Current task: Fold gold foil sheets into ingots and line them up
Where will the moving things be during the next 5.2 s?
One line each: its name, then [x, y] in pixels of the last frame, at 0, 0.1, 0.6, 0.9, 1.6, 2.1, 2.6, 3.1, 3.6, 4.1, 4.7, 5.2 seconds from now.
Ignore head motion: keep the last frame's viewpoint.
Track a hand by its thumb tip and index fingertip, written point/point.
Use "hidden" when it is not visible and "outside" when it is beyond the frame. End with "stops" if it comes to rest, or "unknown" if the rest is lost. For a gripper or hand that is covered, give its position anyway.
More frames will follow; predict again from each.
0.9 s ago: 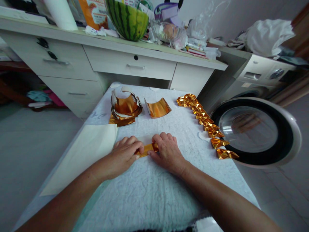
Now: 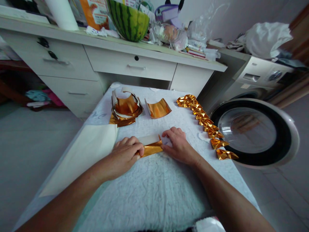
gold foil sheet with white backing: [151, 146] [151, 146] [148, 150] [149, 149] [151, 144] [151, 145] [149, 137] [146, 137] [145, 140] [148, 144] stops
left hand: [138, 154]/[140, 157] [138, 154]/[140, 157] [144, 154]/[141, 155] [139, 155]/[141, 154] [139, 154]/[141, 156] [140, 154]/[140, 154] [141, 139]/[138, 127] [136, 136]/[135, 126] [139, 138]/[138, 126] [149, 156]/[152, 152] [149, 150]/[151, 154] [150, 149]/[150, 153]
right hand: [162, 146]/[162, 137] [161, 146]/[160, 140] [154, 151]/[154, 148] [158, 150]/[154, 142] [163, 143]/[159, 140] [161, 145]/[162, 143] [160, 139]/[165, 138] [166, 146]/[161, 129] [155, 147]/[154, 149] [158, 149]/[155, 151] [158, 149]/[157, 151] [157, 148]/[157, 149]

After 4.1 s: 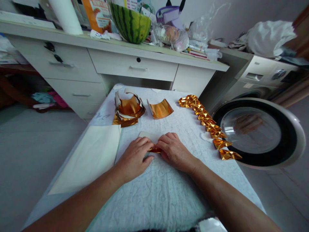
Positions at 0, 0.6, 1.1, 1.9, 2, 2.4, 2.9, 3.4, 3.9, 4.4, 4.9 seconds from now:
left hand: [152, 156]/[155, 152] [152, 150]/[153, 154] [153, 149]/[153, 153] [152, 149]/[151, 153] [152, 148]/[151, 153] [151, 148]/[150, 153] stops
right hand: [160, 149]/[158, 151] [160, 149]/[160, 151] [160, 148]/[160, 149] [158, 146]/[159, 148] [157, 146]/[160, 148] [157, 146]/[160, 148] [157, 146]/[160, 148] [157, 146]/[159, 147] [157, 145]/[161, 145] [154, 147]/[161, 141] [162, 146]/[159, 128]

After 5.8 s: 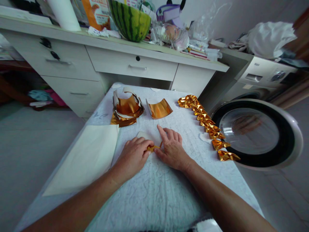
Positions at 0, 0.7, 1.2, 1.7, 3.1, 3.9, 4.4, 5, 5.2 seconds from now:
gold foil sheet with white backing: [151, 143] [151, 143] [148, 142] [150, 140] [157, 137] [156, 141] [156, 146] [153, 143] [153, 143]
left hand: [150, 150]/[154, 148] [148, 152]/[153, 150] [146, 149]/[143, 130] [146, 148]/[146, 125] [144, 148]/[155, 143] [150, 151]/[152, 154] [150, 154]/[153, 155] [150, 151]/[149, 154] [150, 152]/[147, 155]
right hand: [155, 148]/[158, 126] [160, 144]/[162, 135] [162, 143]/[160, 136] [158, 151]/[158, 140] [165, 135]/[169, 126] [164, 138]/[164, 126] [164, 144]/[160, 146] [154, 153]/[153, 153] [154, 153]/[154, 154]

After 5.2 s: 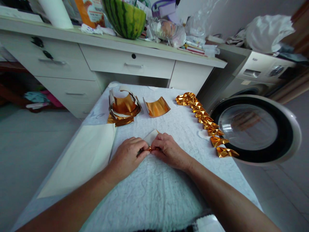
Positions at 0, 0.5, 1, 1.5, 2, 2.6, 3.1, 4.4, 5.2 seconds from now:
left hand: [148, 151]/[145, 154] [147, 154]/[147, 156] [146, 154]/[144, 157] [146, 153]/[145, 156] [145, 152]/[144, 155] [144, 151]/[144, 155] [144, 153]/[143, 155] [145, 150]/[145, 148] [146, 151]/[151, 149]
right hand: [152, 152]/[152, 153] [152, 155]/[152, 157] [151, 155]/[153, 153] [152, 152]/[152, 154] [154, 150]/[153, 152] [154, 150]/[154, 153] [153, 150]/[154, 154] [153, 150]/[154, 153] [152, 151]/[149, 142]

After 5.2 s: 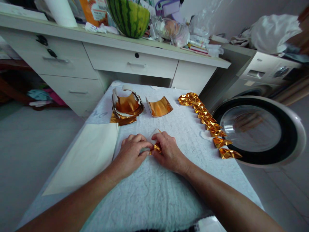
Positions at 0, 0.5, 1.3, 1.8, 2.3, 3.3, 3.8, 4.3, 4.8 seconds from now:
gold foil sheet with white backing: [153, 144] [152, 145] [153, 145] [154, 142] [154, 142] [152, 136] [150, 132] [146, 133] [148, 138]
left hand: [148, 151]/[153, 149] [148, 152]/[154, 149] [147, 153]/[154, 149] [150, 150]/[154, 151] [149, 149]/[149, 134] [143, 136]/[140, 136] [149, 140]/[146, 128] [146, 137]/[143, 126] [144, 139]/[148, 131]
right hand: [155, 150]/[152, 141] [153, 150]/[146, 130] [162, 151]/[149, 132] [161, 139]/[160, 132] [161, 140]/[160, 131] [160, 140]/[162, 132] [156, 140]/[158, 140] [158, 149]/[152, 142] [160, 147]/[153, 149]

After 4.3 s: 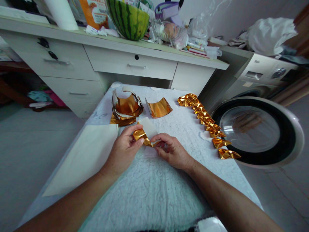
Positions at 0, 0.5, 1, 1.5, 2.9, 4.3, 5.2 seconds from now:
gold foil sheet with white backing: [146, 134] [148, 139] [148, 144] stops
left hand: [145, 138]/[142, 127] [144, 140]/[147, 132] [144, 144]/[150, 137] [144, 149]/[145, 153] [146, 152]/[145, 154] [147, 153]/[150, 152] [147, 150]/[150, 152]
right hand: [158, 150]/[152, 143] [159, 148]/[153, 150] [152, 154]/[150, 157] [153, 153]/[152, 155] [151, 149]/[150, 150] [148, 152]/[152, 146] [159, 138]/[159, 131]

